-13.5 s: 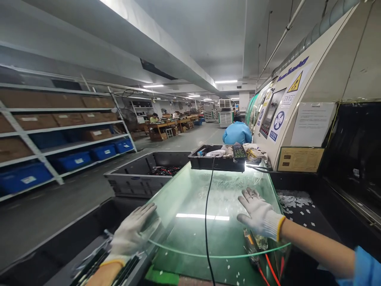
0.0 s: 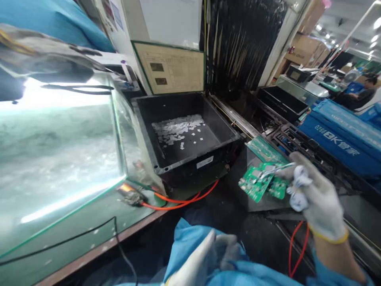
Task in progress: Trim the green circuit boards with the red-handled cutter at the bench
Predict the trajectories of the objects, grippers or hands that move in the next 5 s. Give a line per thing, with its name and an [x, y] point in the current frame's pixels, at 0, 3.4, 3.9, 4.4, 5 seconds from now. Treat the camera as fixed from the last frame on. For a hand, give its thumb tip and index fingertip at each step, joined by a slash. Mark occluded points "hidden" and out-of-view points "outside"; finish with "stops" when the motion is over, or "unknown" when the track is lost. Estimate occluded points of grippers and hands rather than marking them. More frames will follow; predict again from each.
green circuit board: [256, 183] [92, 216] [92, 216] [92, 216] [43, 220]
green circuit board with white cable: [276, 186] [56, 211] stops

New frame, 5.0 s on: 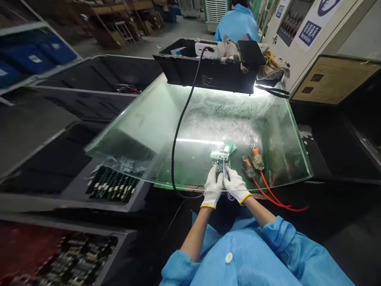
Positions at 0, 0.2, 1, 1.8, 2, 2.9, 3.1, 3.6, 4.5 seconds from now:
green circuit board: [220, 157] [219, 156] [213, 174] [216, 173] [212, 174] [209, 177] [206, 176] [220, 171] [225, 170]
dark taped cutter with red hose: [248, 167] [248, 167] [248, 167] [241, 179] [247, 173] [264, 160] stops
orange-red cutter with red hose: [257, 156] [257, 156] [257, 156] [257, 156] [257, 156] [252, 159] [244, 169] [244, 167] [239, 182]
left hand: [220, 175]/[216, 168] [218, 174]/[217, 167] [207, 174]/[215, 170] [206, 171]/[221, 167] [201, 172]/[217, 166] [197, 175]/[216, 169] [194, 174]/[215, 168] [209, 163]/[223, 163] [220, 159]/[233, 162]
right hand: [224, 179]/[225, 169] [223, 159]/[230, 154] [225, 194]/[219, 185] [241, 187]/[241, 171] [243, 182]/[245, 169] [250, 166]/[252, 150] [243, 177]/[240, 170] [240, 174]/[243, 163] [239, 190]/[237, 173]

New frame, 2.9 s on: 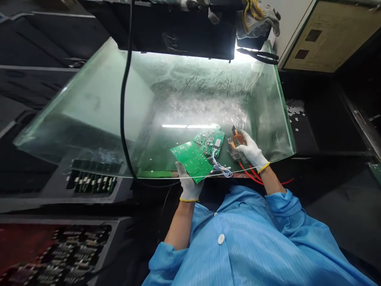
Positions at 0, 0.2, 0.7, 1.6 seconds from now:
green circuit board: [192, 160] [189, 159] [204, 153] [213, 148]
orange-red cutter with red hose: [239, 139] [230, 150] [232, 148] [226, 163]
left hand: [175, 160]/[199, 152] [173, 159]/[197, 151] [189, 147]/[207, 145] [203, 141]/[219, 143]
right hand: [236, 146]/[238, 129] [229, 158]/[226, 152] [227, 155]/[230, 144] [224, 172]/[223, 155]

